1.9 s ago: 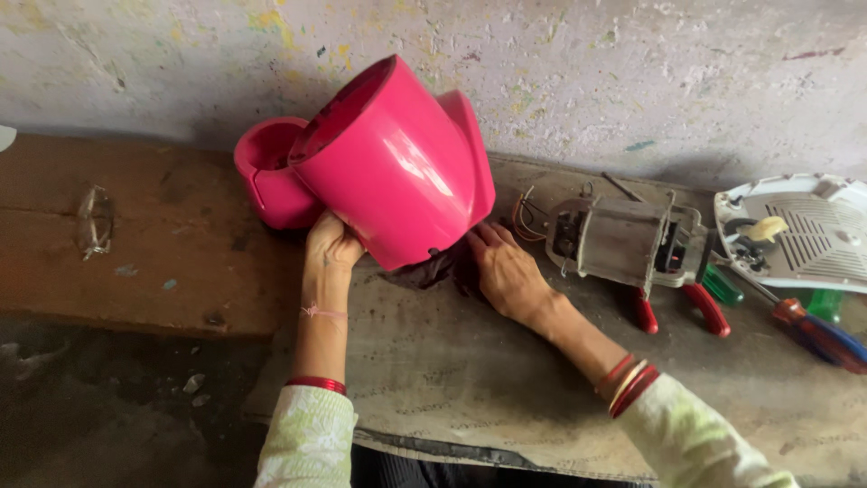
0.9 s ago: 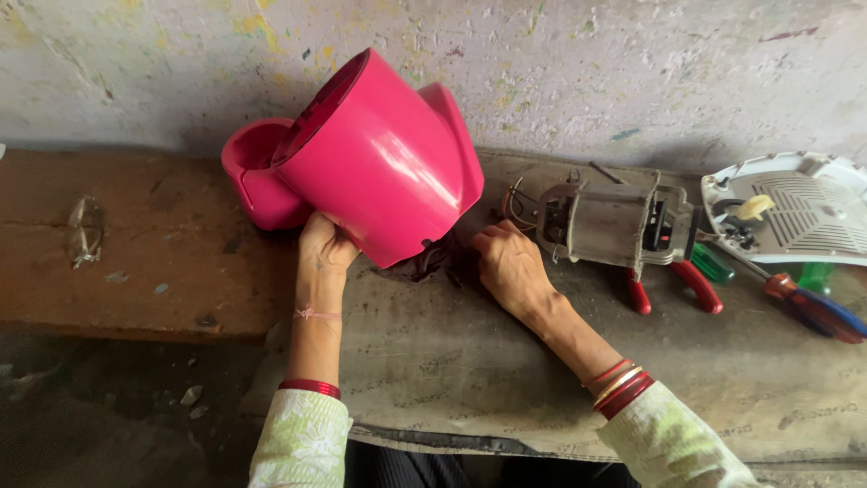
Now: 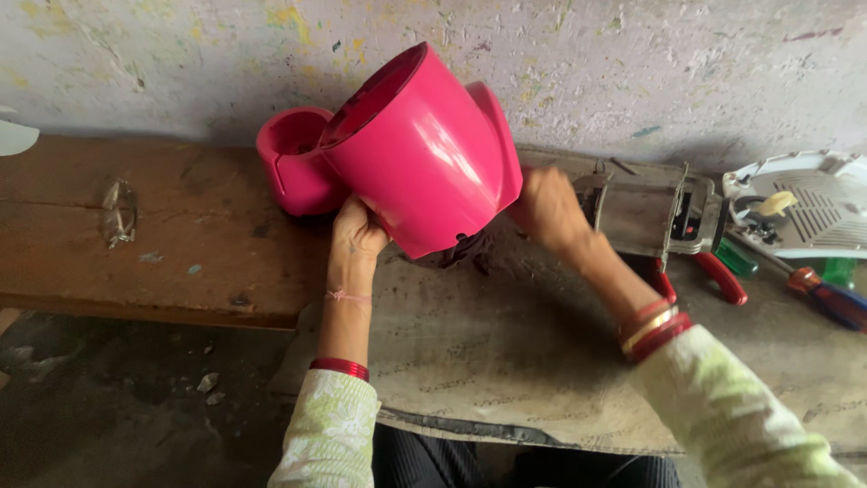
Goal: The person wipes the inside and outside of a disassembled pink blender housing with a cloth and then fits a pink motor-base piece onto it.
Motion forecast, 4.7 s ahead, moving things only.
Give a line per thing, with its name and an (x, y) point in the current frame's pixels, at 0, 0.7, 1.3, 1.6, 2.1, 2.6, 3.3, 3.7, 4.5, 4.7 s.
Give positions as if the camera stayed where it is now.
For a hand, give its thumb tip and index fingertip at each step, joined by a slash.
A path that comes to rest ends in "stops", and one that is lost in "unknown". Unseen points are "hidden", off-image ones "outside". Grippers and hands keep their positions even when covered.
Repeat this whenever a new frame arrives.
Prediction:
large pink blender housing: (424, 156) (421, 152) (425, 154) (428, 155) (451, 200) (444, 201) (446, 199) (447, 199) (460, 203) (459, 197)
left hand: (371, 176)/(377, 175) (368, 173)/(374, 174) (369, 177)/(373, 176) (375, 175)/(377, 172) (381, 182)/(394, 177) (380, 178)/(390, 174) (381, 178)/(390, 174) (381, 175)/(392, 172) (393, 177)/(409, 174) (390, 174)/(402, 173)
right hand: (515, 204)/(520, 205) (527, 228)/(514, 217) (516, 183)/(527, 176) (511, 158)/(522, 164) (725, 38)/(716, 76) (788, 218)/(770, 206) (793, 208)/(777, 200) (777, 173)/(762, 164) (613, 144)/(601, 134) (611, 140)/(598, 128)

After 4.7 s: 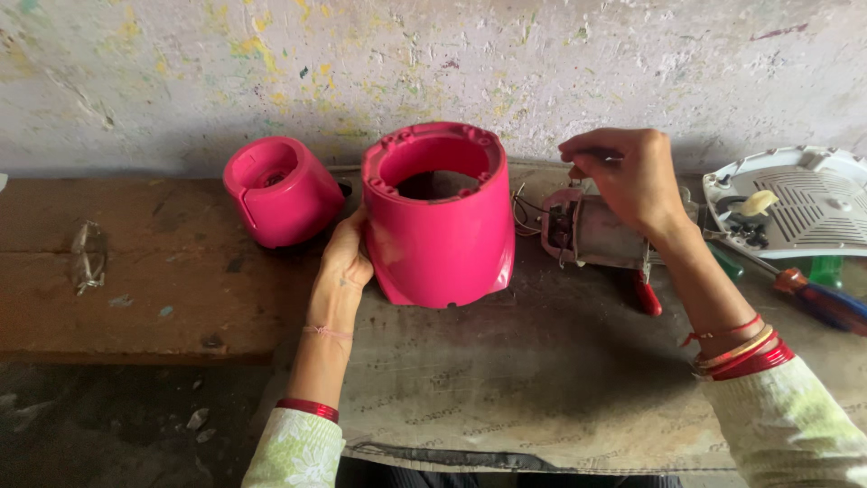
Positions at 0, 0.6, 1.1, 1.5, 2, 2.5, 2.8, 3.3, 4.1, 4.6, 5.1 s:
large pink blender housing: (439, 218) (399, 188) (424, 187) (483, 91) (502, 78) (534, 81) (557, 77) (553, 83) (563, 88) (543, 90) (543, 85)
dark brown cloth: (445, 282) (445, 282) (445, 282) (445, 282) (445, 282) (420, 243) (426, 195) (458, 236) (442, 142) (457, 227) (457, 227)
left hand: (367, 201)/(379, 198) (335, 206)/(345, 200) (347, 200)/(363, 195) (338, 190)/(350, 202) (359, 200)/(346, 196) (402, 202)/(392, 192) (402, 86)/(394, 76) (426, 132)/(412, 123) (407, 79)/(399, 100) (429, 200)/(412, 175) (396, 268)/(383, 260)
right hand: (579, 155)/(566, 144) (569, 185)/(553, 140) (509, 194)/(502, 156) (572, 123)/(597, 60) (593, 119)/(614, 51) (613, 116)/(639, 57) (629, 115)/(646, 63) stops

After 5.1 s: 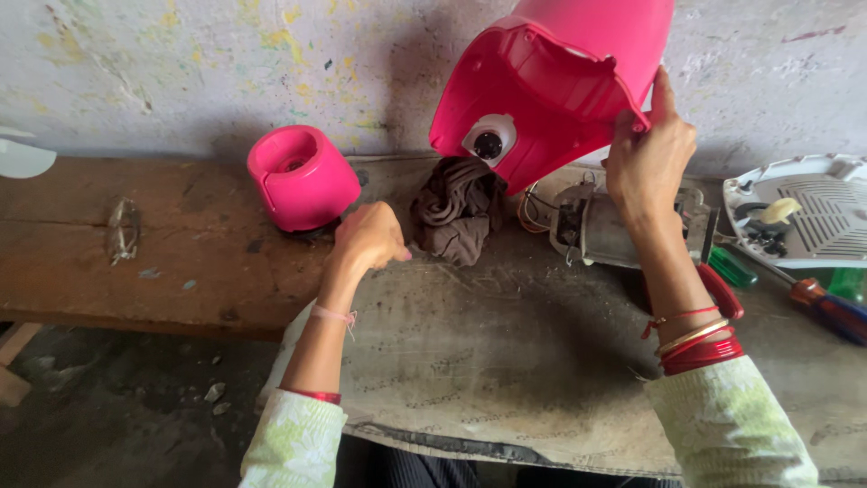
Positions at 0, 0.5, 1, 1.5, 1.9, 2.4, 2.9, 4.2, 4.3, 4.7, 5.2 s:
large pink blender housing: (555, 81) (537, 78) (449, 204) (442, 194) stops
metal blender motor: (616, 225) (616, 225) (616, 225) (616, 225) (616, 225) (616, 225) (616, 225) (634, 220) (632, 218) (633, 165) (632, 163)
left hand: (406, 256)/(394, 248) (436, 176)/(444, 181) (327, 170)/(342, 174) (511, 192)/(517, 222) (510, 195)/(525, 222) (569, 226)/(560, 205) (583, 229)/(554, 193) (604, 269)/(582, 171) (597, 265)/(582, 169) (584, 198)/(589, 126) (609, 222)/(599, 130)
right hand: (636, 118)/(660, 62) (619, 127)/(666, 37) (516, 244)/(467, 218) (531, 227)/(538, 198) (540, 212)/(544, 198) (607, 191)/(602, 180) (760, 215)/(771, 202) (678, 234)/(704, 203) (676, 233)/(703, 202) (665, 182)/(693, 152) (669, 185)/(704, 135)

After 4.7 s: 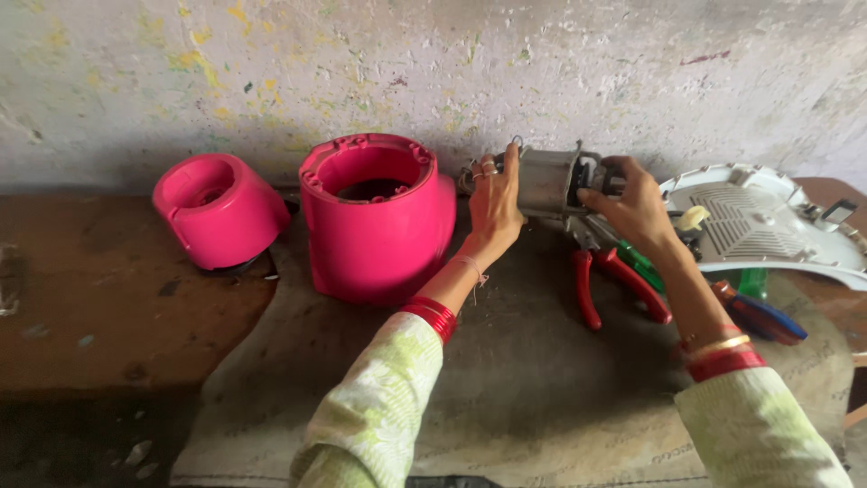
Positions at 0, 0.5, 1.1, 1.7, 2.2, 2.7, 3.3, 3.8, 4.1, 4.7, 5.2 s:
large pink blender housing: (374, 221) (374, 221) (375, 223) (307, 132) (434, 144) (417, 147) (438, 171) (435, 181) (436, 175) (442, 178) (448, 179)
dark brown cloth: hidden hidden hidden (390, 234) (375, 208) (486, 240) (414, 267) (464, 253) (396, 284) (404, 289) (432, 251)
metal blender motor: (553, 183) (551, 180) (534, 196) stops
left hand: (514, 212)/(513, 143) (537, 236)/(520, 148) (428, 211)/(383, 202) (160, 79)/(178, 83) (275, 152)/(297, 172) (257, 171)/(291, 206) (303, 166)/(325, 166) (294, 166)/(324, 164) (298, 169)/(322, 166) (306, 166)/(329, 162) (312, 164)/(333, 163)
right hand: (585, 195)/(608, 166) (589, 198)/(616, 151) (489, 222)/(475, 181) (473, 242)/(460, 223) (397, 267)/(388, 226) (534, 217)/(529, 204) (388, 250)/(390, 206) (377, 252)/(359, 224) (367, 202)/(355, 191) (340, 234)/(328, 212) (375, 225)/(362, 202)

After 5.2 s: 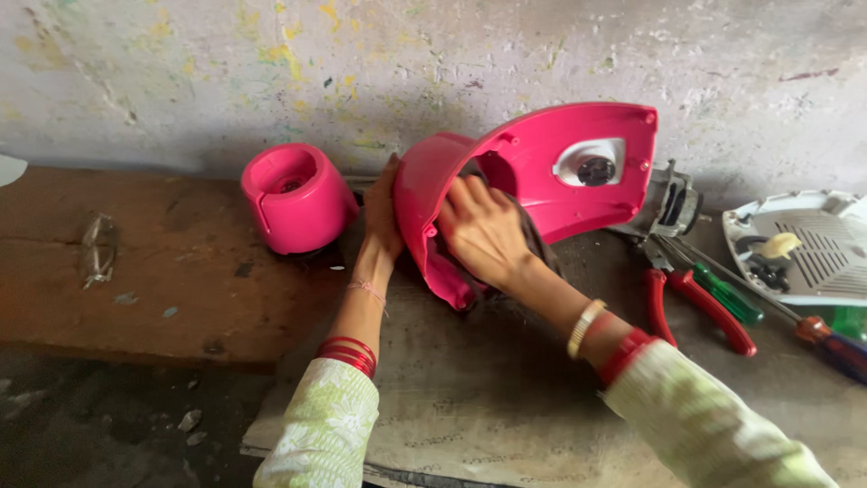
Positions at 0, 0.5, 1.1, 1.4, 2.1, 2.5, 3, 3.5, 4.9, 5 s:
dark brown cloth: (504, 251) (512, 244) (486, 263) (479, 258) (479, 278) (527, 252) (490, 237) (525, 257) (531, 267) (515, 283)
right hand: (453, 221)/(443, 198) (479, 215)/(490, 190) (458, 212)/(470, 191) (468, 204)/(471, 182) (425, 236)/(414, 208) (478, 220)/(473, 208) (486, 189)/(482, 172) (486, 218)/(469, 196) (449, 265)/(449, 239) (462, 272)/(471, 256)

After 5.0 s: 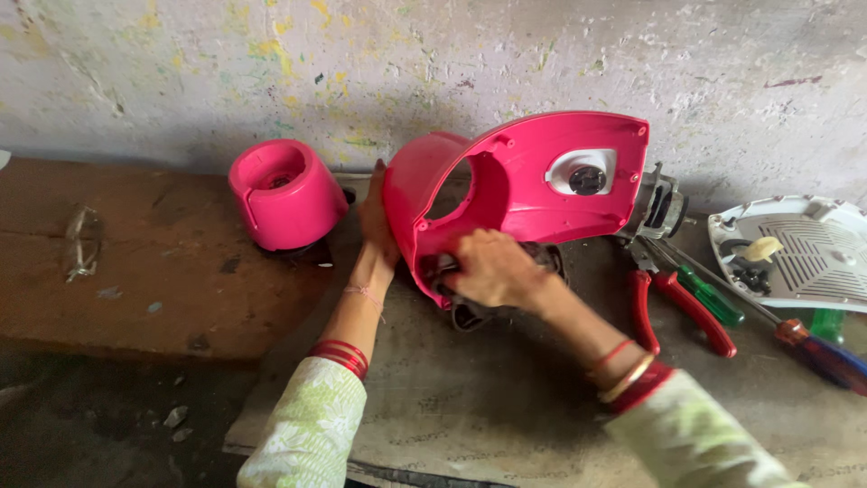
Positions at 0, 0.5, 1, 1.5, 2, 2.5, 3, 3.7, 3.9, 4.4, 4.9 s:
large pink blender housing: (508, 190) (507, 195) (496, 197) (476, 192) (483, 195) (481, 195) (485, 194) (484, 191) (487, 191) (485, 193) (480, 192)
dark brown cloth: (504, 285) (526, 268) (499, 308) (526, 289) (537, 279) (553, 280) (516, 292) (514, 304) (525, 293) (519, 251) (529, 182)
left hand: (378, 164)/(402, 166) (376, 165)/(403, 163) (375, 157)/(399, 158) (355, 152)/(376, 155) (361, 154)/(382, 157) stops
right hand: (451, 273)/(461, 257) (442, 239)/(440, 224) (492, 275)/(462, 255) (512, 265)/(508, 238) (522, 255)/(513, 241) (515, 272)/(505, 262) (503, 281)/(481, 256) (491, 298)/(460, 279) (522, 264)/(504, 245) (505, 254)/(498, 233) (525, 178)/(529, 147)

